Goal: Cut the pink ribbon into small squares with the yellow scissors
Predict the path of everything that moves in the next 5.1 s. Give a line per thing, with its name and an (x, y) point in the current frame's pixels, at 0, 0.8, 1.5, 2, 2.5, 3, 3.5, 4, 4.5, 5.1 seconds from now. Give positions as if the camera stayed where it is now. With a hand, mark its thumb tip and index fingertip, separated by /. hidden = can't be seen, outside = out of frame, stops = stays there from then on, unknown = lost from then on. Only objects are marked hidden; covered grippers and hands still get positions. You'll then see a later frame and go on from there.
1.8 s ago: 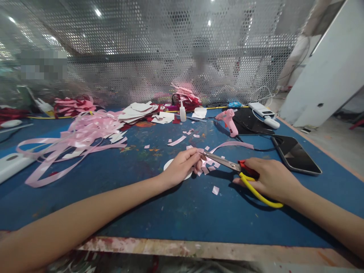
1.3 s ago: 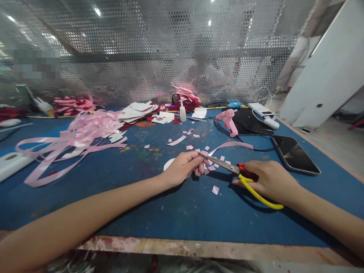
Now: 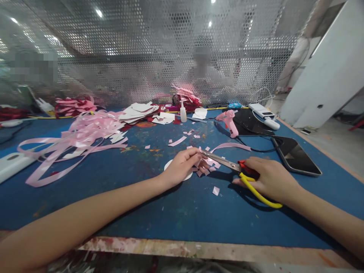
left hand: (204, 154)/(207, 159) (206, 160)/(209, 166) (204, 154)/(206, 158) (206, 161)/(209, 165) (206, 157)/(208, 158) (204, 155)/(205, 158) (206, 161)/(209, 163) (206, 164)/(210, 168) (207, 162)/(208, 167) (205, 157)/(207, 159)

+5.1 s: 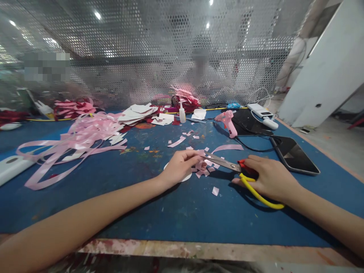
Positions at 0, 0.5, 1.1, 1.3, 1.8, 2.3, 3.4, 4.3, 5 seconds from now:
left hand: (204, 158)/(206, 159) (207, 164)/(209, 167) (207, 164)/(208, 166) (206, 159)/(207, 165) (207, 158)/(206, 166) (207, 161)/(201, 162) (207, 160)/(207, 161) (204, 156)/(203, 155) (205, 160)/(207, 158)

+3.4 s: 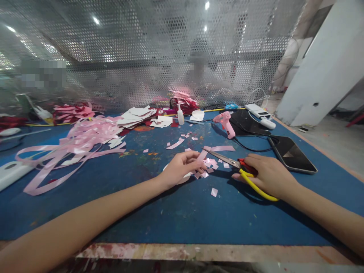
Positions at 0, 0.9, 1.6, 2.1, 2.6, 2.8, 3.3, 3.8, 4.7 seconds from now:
left hand: (205, 162)/(205, 162) (202, 158)/(201, 157) (203, 161)/(205, 159) (204, 161)/(204, 163) (201, 155)/(201, 158) (201, 156)/(201, 158) (205, 163)/(205, 167) (203, 158)/(203, 160) (203, 161)/(203, 161)
right hand: (235, 173)/(250, 174) (235, 177)/(251, 176) (232, 179)/(250, 178) (233, 180)/(250, 181) (234, 176)/(251, 176) (234, 179)/(251, 178) (233, 181)/(250, 181) (236, 171)/(254, 172) (234, 179)/(252, 177)

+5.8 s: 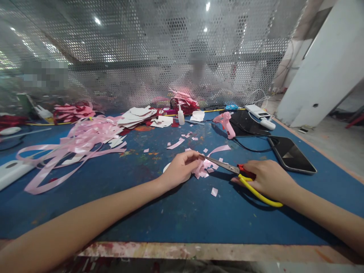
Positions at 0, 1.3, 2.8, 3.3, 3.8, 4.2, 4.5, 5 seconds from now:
yellow and red handled scissors: (238, 171) (238, 168) (239, 169) (238, 170) (237, 172) (238, 170) (245, 161) (238, 171)
pink ribbon strip: (202, 161) (200, 156) stops
left hand: (204, 162)/(204, 162) (203, 162)/(198, 148) (198, 156)/(188, 146) (198, 155)/(187, 146) (202, 163)/(192, 149) (202, 162)/(192, 148) (202, 160)/(191, 146) (200, 158)/(190, 144)
right hand: (234, 178)/(252, 180) (235, 177)/(250, 175) (234, 178)/(250, 176) (234, 179)/(250, 178) (233, 181)/(249, 181) (234, 177)/(251, 178) (236, 174)/(252, 169) (234, 179)/(251, 178)

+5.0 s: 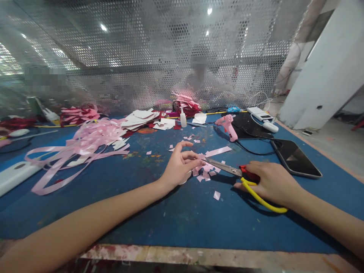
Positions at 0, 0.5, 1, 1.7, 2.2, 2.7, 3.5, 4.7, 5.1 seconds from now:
yellow and red handled scissors: (241, 174) (240, 176) (240, 176) (249, 167) (243, 171) (242, 176) (241, 176) (247, 168) (241, 173)
left hand: (203, 161)/(192, 146) (204, 166)/(195, 149) (206, 166)/(196, 150) (203, 162)/(192, 146) (201, 157)/(189, 145) (204, 165)/(195, 149) (207, 167)/(198, 151) (202, 160)/(193, 146) (202, 158)/(192, 146)
right hand: (237, 182)/(254, 182) (236, 184)/(252, 183) (236, 183)/(254, 185) (239, 181)/(257, 176) (240, 180)/(258, 179) (237, 185)/(254, 183) (237, 184)/(256, 185) (239, 181)/(256, 174) (237, 181)/(255, 181)

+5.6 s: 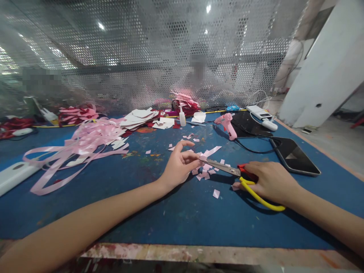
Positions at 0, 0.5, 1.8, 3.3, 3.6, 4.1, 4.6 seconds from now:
yellow and red handled scissors: (239, 174) (239, 174) (239, 173) (239, 174) (247, 160) (240, 169) (239, 173)
right hand: (235, 182)/(253, 181) (235, 182)/(254, 184) (236, 182)/(253, 180) (237, 179)/(254, 183) (239, 171)/(256, 170) (238, 177)/(254, 178) (236, 183)/(253, 180)

